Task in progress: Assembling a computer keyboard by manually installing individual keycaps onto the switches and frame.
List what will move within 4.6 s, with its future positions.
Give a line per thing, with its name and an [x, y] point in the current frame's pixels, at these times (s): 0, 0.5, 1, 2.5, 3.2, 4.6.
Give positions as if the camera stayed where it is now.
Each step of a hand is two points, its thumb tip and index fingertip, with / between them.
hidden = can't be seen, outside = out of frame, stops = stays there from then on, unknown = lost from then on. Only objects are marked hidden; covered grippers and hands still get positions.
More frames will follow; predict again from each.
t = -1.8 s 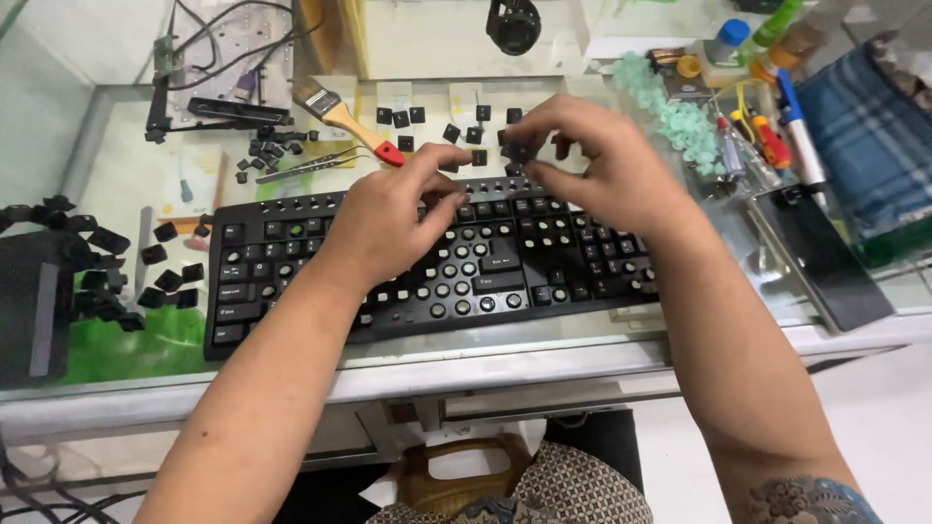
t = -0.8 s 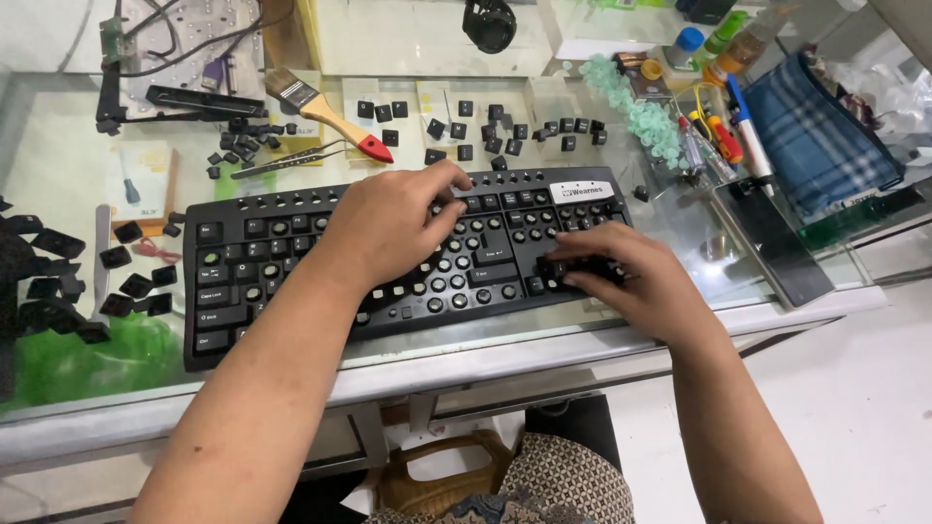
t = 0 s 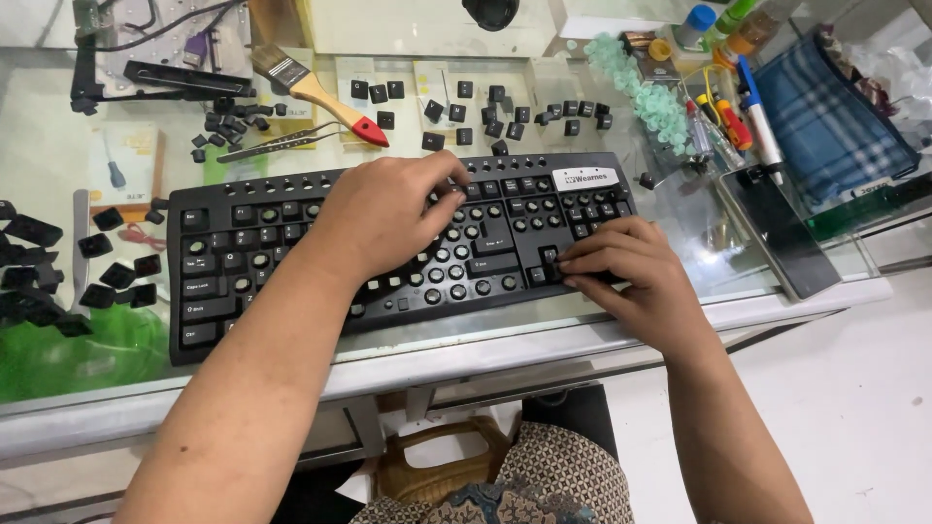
small square black keycap: [561, 271] [556, 273] [559, 267] [687, 263] [714, 277] [714, 277]
left hand: [451, 201]/[461, 186] [452, 201]/[460, 186] [451, 202]/[459, 189] [455, 204]/[457, 192] [490, 186]/[494, 179] [259, 135]/[274, 127]
right hand: [565, 272]/[562, 269] [557, 275]/[560, 267] [571, 270]/[553, 247] [686, 270]/[680, 253] [667, 209]/[668, 184] [672, 269]/[665, 265]

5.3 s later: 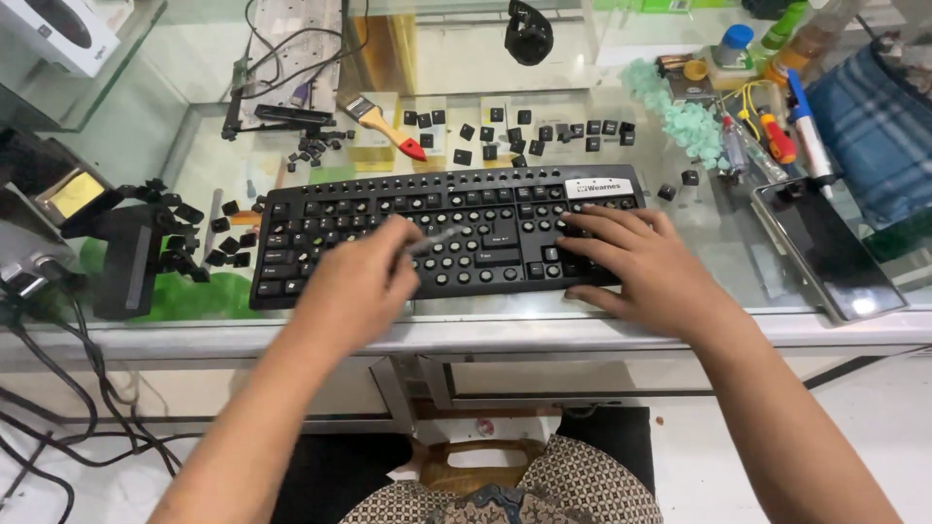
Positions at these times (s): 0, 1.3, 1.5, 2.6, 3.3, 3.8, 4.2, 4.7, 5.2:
black computer keyboard: [454, 233] [407, 179] [407, 172] [385, 196] [425, 226] [404, 239] stops
curved metal tweezers: [425, 243] [526, 233] [526, 207] [507, 213] [397, 278] [397, 301] stops
small square black keycap: [679, 268] [679, 268] [679, 268] [679, 268] [679, 268] [679, 268] [679, 264] [526, 261] [514, 256]
small square black keycap: [550, 253] hidden hidden hidden hidden [674, 215] [663, 226] stops
left hand: [410, 271]/[421, 246] [521, 242]/[521, 248] [514, 220]/[529, 233] [508, 224]/[526, 230] [403, 285]/[387, 261] [386, 300]/[394, 275] stops
right hand: [568, 287]/[561, 243] [576, 182]/[555, 154] [581, 173]/[551, 154] [551, 209]/[519, 169] [536, 284]/[516, 238] [680, 225]/[666, 209] [684, 288]/[683, 258] [534, 275]/[533, 257] [523, 269]/[517, 257]

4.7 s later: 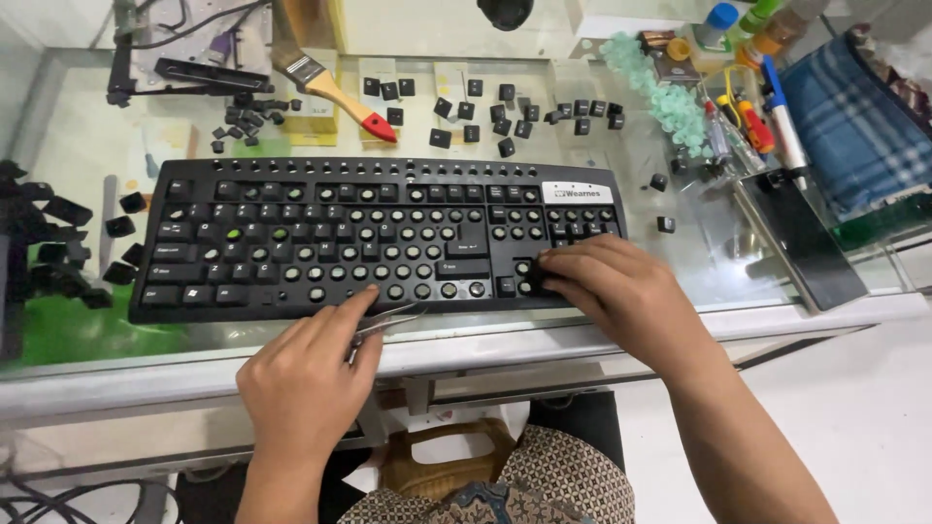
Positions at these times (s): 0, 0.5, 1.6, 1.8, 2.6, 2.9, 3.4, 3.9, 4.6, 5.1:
small square black keycap: [666, 224] [666, 224] [666, 224] [666, 224] [651, 223] [580, 277] [521, 281] [521, 280] [521, 284] [528, 288]
left hand: [367, 320]/[372, 293] [370, 321]/[371, 291] [349, 317]/[369, 294] [348, 314]/[370, 294] [346, 315]/[368, 295] [342, 322]/[369, 295] [355, 318]/[368, 296] [350, 317]/[369, 295] [354, 316]/[373, 299] [365, 331]/[373, 302]
right hand: [545, 285]/[544, 265] [532, 278]/[525, 265] [590, 257]/[574, 243] [678, 225]/[682, 196] [651, 236]/[655, 211] [583, 293]/[588, 280] [530, 293]/[530, 287] [526, 292]/[522, 286] [529, 293]/[520, 286] [629, 268]/[609, 239]

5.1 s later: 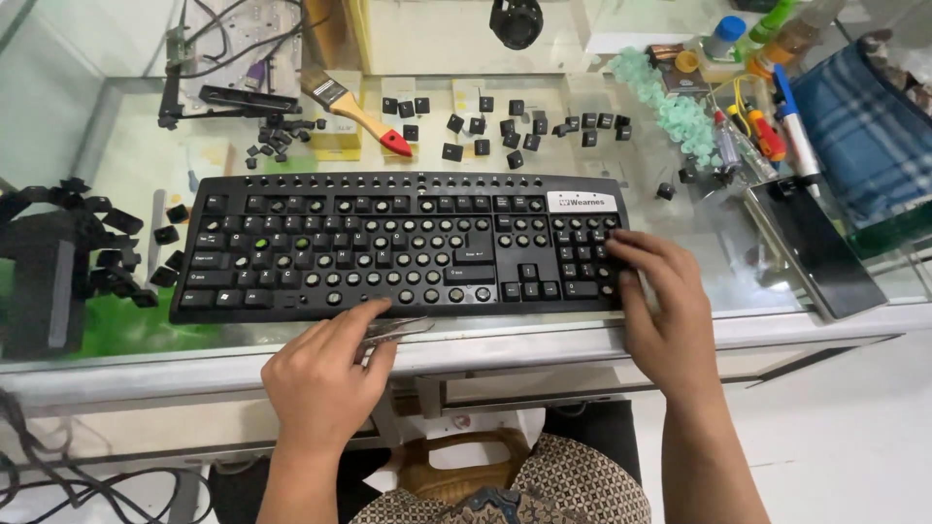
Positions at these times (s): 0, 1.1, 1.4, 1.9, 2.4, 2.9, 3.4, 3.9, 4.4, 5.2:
curved metal tweezers: [390, 330] [718, 227] [719, 234] stops
small square black keycap: hidden hidden hidden hidden hidden [386, 167] [466, 145] [171, 118] hidden hidden
small square black keycap: hidden hidden hidden hidden [531, 142] [459, 148] [502, 142] [560, 161] [558, 163] hidden
left hand: [377, 332]/[384, 305] [410, 348]/[374, 290] [235, 354]/[210, 312] [91, 235]/[132, 212] [168, 209]/[175, 207] [372, 163]/[390, 152] [477, 169]/[472, 126] [158, 129]/[175, 117] [51, 234]/[133, 214] [315, 181]/[325, 149]
right hand: [627, 273]/[608, 245] [696, 232]/[695, 210] [697, 188]/[702, 168] [532, 119]/[532, 98] [533, 128]/[527, 111] [481, 193]/[463, 160] [507, 156]/[500, 130] [563, 168]/[561, 165] [550, 141]/[555, 139] [494, 188]/[472, 161]

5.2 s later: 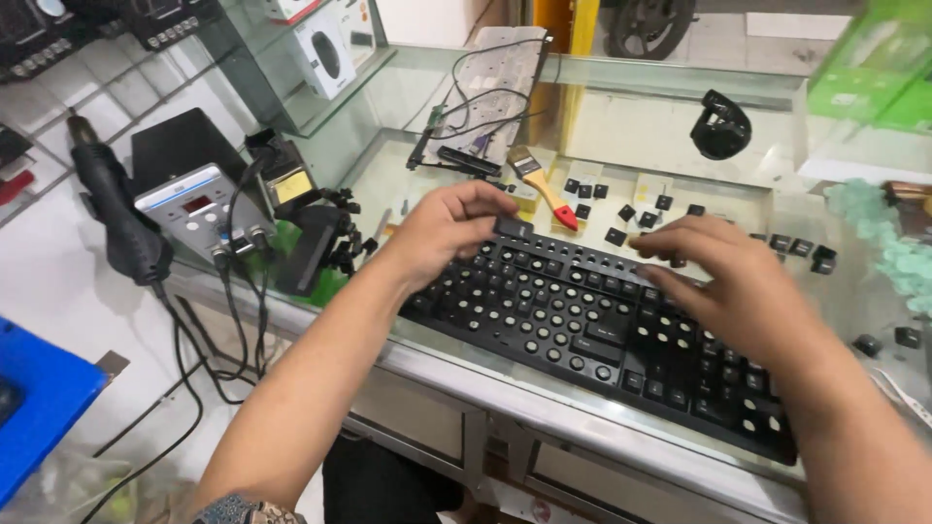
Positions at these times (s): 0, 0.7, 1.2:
long black keycap: [513, 229] [680, 232] [777, 364]
left hand: [497, 230]/[512, 208] [669, 241]/[663, 224] [643, 254]/[653, 251]
right hand: [644, 277]/[631, 249] [680, 257]/[691, 209] [775, 396]/[780, 360]

